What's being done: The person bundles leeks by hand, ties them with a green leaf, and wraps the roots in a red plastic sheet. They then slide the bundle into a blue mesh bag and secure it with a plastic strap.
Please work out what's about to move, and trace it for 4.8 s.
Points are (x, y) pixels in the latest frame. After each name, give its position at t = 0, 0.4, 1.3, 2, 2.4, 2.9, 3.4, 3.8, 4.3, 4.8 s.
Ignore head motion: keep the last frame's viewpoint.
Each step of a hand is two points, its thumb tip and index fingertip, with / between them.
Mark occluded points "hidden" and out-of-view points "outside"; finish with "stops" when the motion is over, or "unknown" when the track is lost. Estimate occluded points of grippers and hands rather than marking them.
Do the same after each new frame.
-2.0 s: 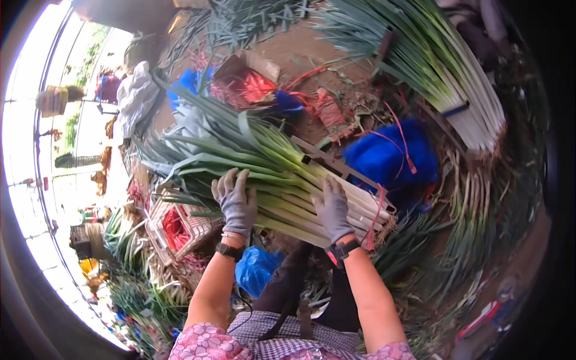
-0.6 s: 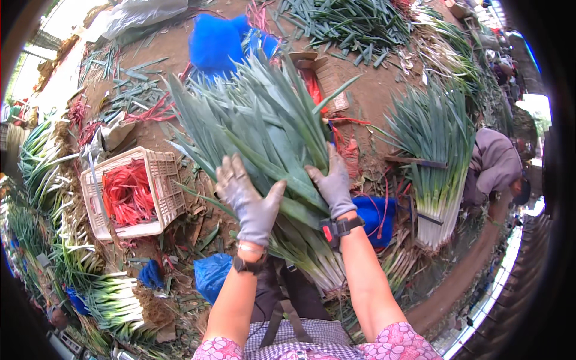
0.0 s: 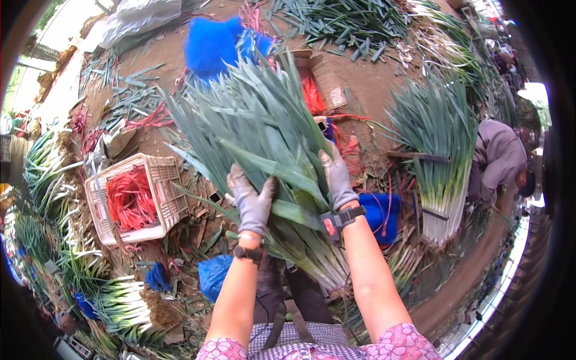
left hand: (272, 180)/(237, 166) (314, 168)/(321, 156) (297, 156)/(300, 146) (307, 149)/(303, 145) (317, 169)/(314, 161) (331, 171)/(333, 167) (330, 170)/(333, 174) (217, 218)/(178, 201) (288, 172)/(242, 161) unknown
right hand: (320, 151)/(324, 140) (324, 157)/(342, 143) (330, 170)/(335, 161) (319, 176)/(335, 157) (324, 178)/(334, 161) (324, 190)/(322, 180) (317, 182)/(320, 180) (335, 163)/(369, 144) (289, 162)/(290, 142) (292, 158)/(292, 140)

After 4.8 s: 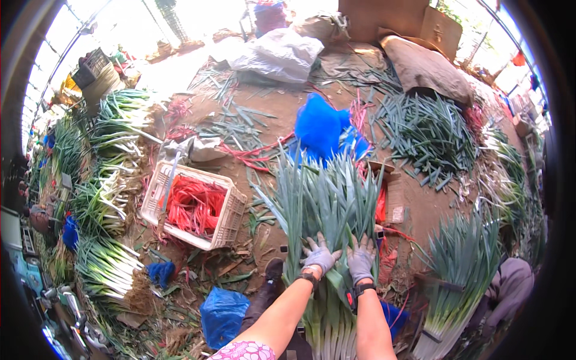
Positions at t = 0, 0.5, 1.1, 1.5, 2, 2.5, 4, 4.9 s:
large bundle of leeks: (328, 247) (333, 252) (344, 248) (321, 229) stops
right hand: (347, 249)/(353, 235) (353, 256)/(359, 241) (377, 254)/(383, 239) (265, 231)/(268, 212) (231, 270)/(233, 260) (232, 279)/(234, 271) (210, 260)/(212, 254) (198, 258)/(197, 246)

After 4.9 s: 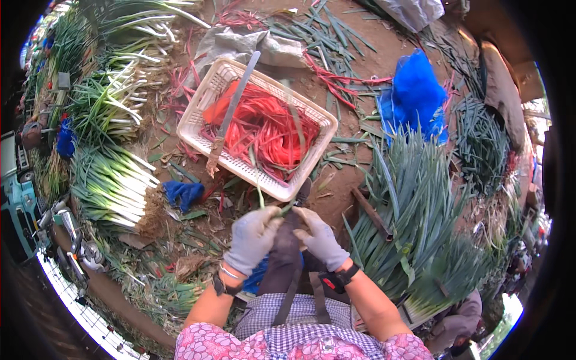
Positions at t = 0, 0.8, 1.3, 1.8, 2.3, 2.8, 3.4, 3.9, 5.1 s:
long knife with wrapped handle: (232, 110) (232, 110) (232, 110) (232, 110) (230, 113) (207, 102) (203, 99) stops
bundle of red plastic straps: (268, 130) (268, 130) (268, 130) (268, 130) (268, 130) (263, 133) (271, 165) (284, 163) (280, 158)
long green leaf strip: (275, 209) (326, 286) (259, 217) (271, 130) (271, 130) (271, 130) hidden hidden hidden
left hand: (276, 219)/(277, 212) outside/(288, 356) (238, 218)/(240, 216) (239, 161)/(224, 150) (219, 159)/(206, 154) (193, 148)/(177, 135) (255, 141)/(242, 124) (304, 182)/(288, 168) (297, 173)/(288, 162)
right hand: (297, 232)/(294, 213) (404, 270)/(403, 264) (291, 220)/(284, 213) (318, 172)/(318, 160) (300, 156)/(298, 152) (276, 122)/(282, 103) (295, 180)/(294, 179) (310, 158)/(307, 159) (287, 96)/(290, 99)

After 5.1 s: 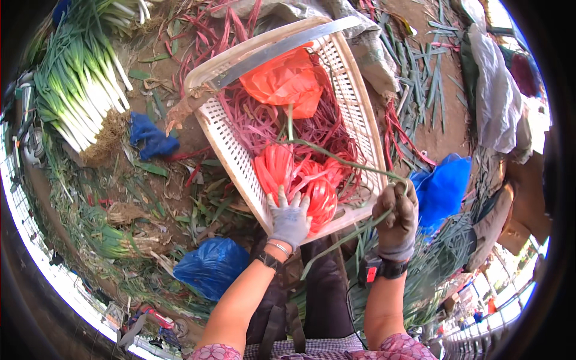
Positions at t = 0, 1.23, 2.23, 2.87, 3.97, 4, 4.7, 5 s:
long green leaf strip: (373, 171) (312, 225) (292, 239) (311, 221) (463, 302) (455, 308) (316, 206) (315, 226)
left hand: (310, 217)/(306, 197) (279, 133)/(279, 124) (281, 132)/(270, 132) (269, 150)/(262, 150) (283, 302)/(266, 252) (315, 325)/(311, 276) (242, 264)/(249, 261) (266, 267)/(273, 266)
right hand: (408, 197)/(400, 192) (342, 278)/(344, 275) (321, 274)/(322, 273) (332, 250)/(334, 246) unknown

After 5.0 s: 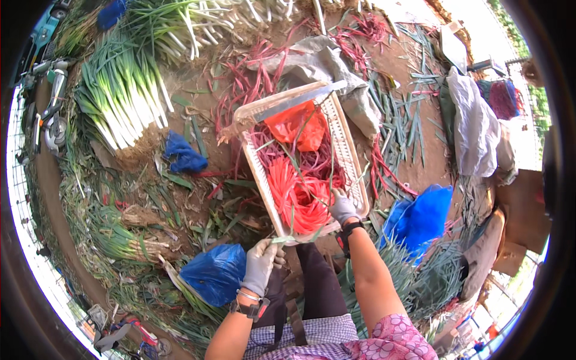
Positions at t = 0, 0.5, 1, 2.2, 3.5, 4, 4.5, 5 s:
white plastic crate: (301, 162) (301, 162) (301, 162) (301, 162) (318, 163) (312, 167) stops
long green leaf strip: (311, 236) (287, 230) (258, 212) (280, 188) (295, 182) stops
long green leaf strip: hidden hidden hidden hidden (264, 111) (240, 116) (251, 117) (232, 95)
left hand: (275, 243)/(279, 245) (281, 237)/(291, 235) (246, 213)/(252, 216) (261, 199)/(265, 200) (258, 124)/(260, 122) (223, 116)/(223, 116) (240, 134)/(239, 126) (201, 109)/(204, 112)
right hand: (327, 202)/(333, 187) (287, 253)/(288, 250) (322, 194)/(324, 183) (299, 139)/(303, 134) (353, 140)/(360, 136) (350, 144)/(358, 136) (347, 141)/(356, 135) (348, 141)/(362, 128)

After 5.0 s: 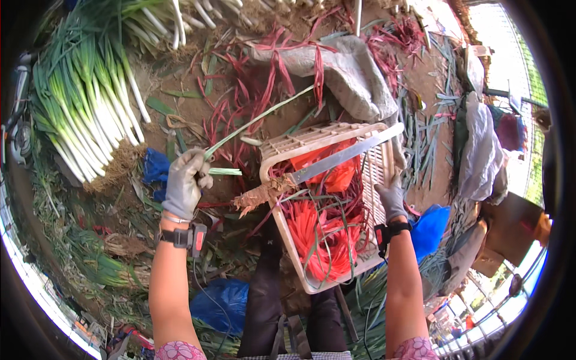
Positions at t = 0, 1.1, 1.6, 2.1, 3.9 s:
white plastic crate: (328, 202) (339, 225) stops
long green leaf strip: (248, 128) outside outside outside hidden
left hand: (198, 151)/(205, 155) (184, 328)/(183, 324) (178, 310)/(176, 305) (452, 295)/(449, 296) (320, 305)/(321, 302)

